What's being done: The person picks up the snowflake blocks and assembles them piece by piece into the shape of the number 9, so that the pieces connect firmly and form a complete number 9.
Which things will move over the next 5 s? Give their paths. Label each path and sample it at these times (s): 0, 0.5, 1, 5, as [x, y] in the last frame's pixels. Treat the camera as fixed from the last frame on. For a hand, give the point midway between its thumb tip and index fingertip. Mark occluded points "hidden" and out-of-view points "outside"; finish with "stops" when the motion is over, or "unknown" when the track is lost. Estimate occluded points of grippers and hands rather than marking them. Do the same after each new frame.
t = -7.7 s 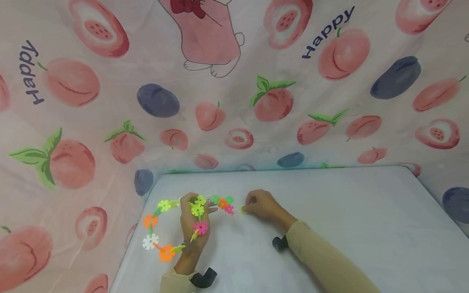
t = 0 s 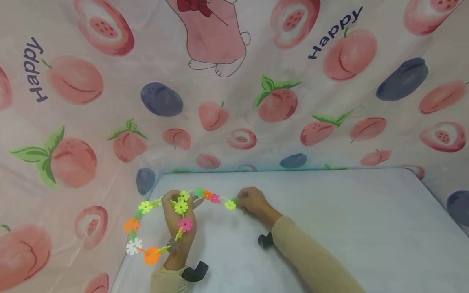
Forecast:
colorful snowflake block chain: hidden hidden [185, 206] [203, 206]
yellow snowflake block: hidden hidden [233, 205] [251, 214]
green snowflake block: [236, 200] [240, 205] [242, 203] [259, 216]
right hand: [238, 201] [241, 207] [243, 207] [258, 223]

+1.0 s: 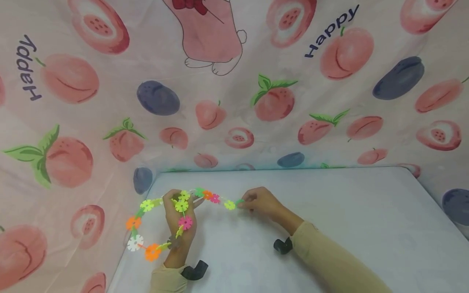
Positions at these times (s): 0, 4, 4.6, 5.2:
colorful snowflake block chain: [182, 205] [200, 205] [221, 209] [248, 227]
yellow snowflake block: [230, 204] [248, 212] [256, 248] [262, 288]
green snowflake block: [240, 202] [256, 215] [261, 258] hidden
left hand: [188, 193] [209, 195] [234, 203] [262, 223]
right hand: [240, 205] [255, 222] [265, 211] [255, 190]

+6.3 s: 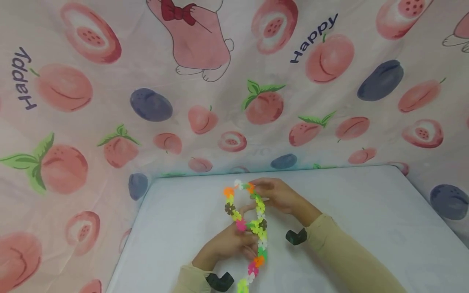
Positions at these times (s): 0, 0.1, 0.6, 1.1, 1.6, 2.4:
colorful snowflake block chain: [256, 226] [255, 222] [262, 214] [264, 221] [269, 222] [270, 221]
yellow snowflake block: [243, 286] [234, 276] [242, 261] [243, 257] [250, 251] [256, 252]
green snowflake block: hidden [225, 285] [233, 267] hidden hidden hidden
left hand: [259, 223] [257, 223] [256, 242] [257, 254] [261, 251] [265, 253]
right hand: [252, 187] [254, 185] [267, 179] [270, 186] [268, 188] [268, 190]

